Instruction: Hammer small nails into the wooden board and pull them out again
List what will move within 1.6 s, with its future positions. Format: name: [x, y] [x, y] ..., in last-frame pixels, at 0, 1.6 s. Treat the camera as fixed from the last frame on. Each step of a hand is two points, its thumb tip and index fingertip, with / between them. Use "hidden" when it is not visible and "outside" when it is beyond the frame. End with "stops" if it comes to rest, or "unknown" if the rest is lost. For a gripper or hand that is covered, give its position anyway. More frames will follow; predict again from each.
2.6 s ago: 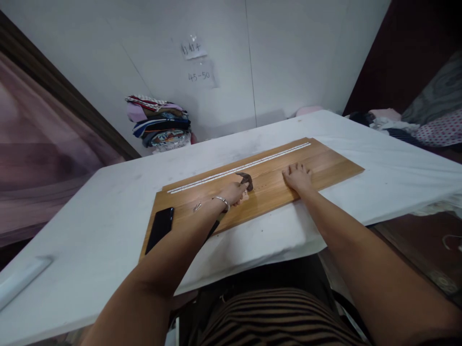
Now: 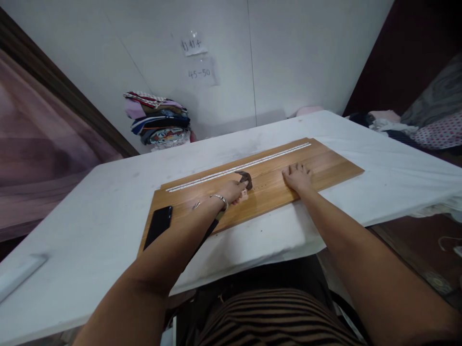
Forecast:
left hand: [247, 182]/[244, 192] [224, 179]/[227, 179]

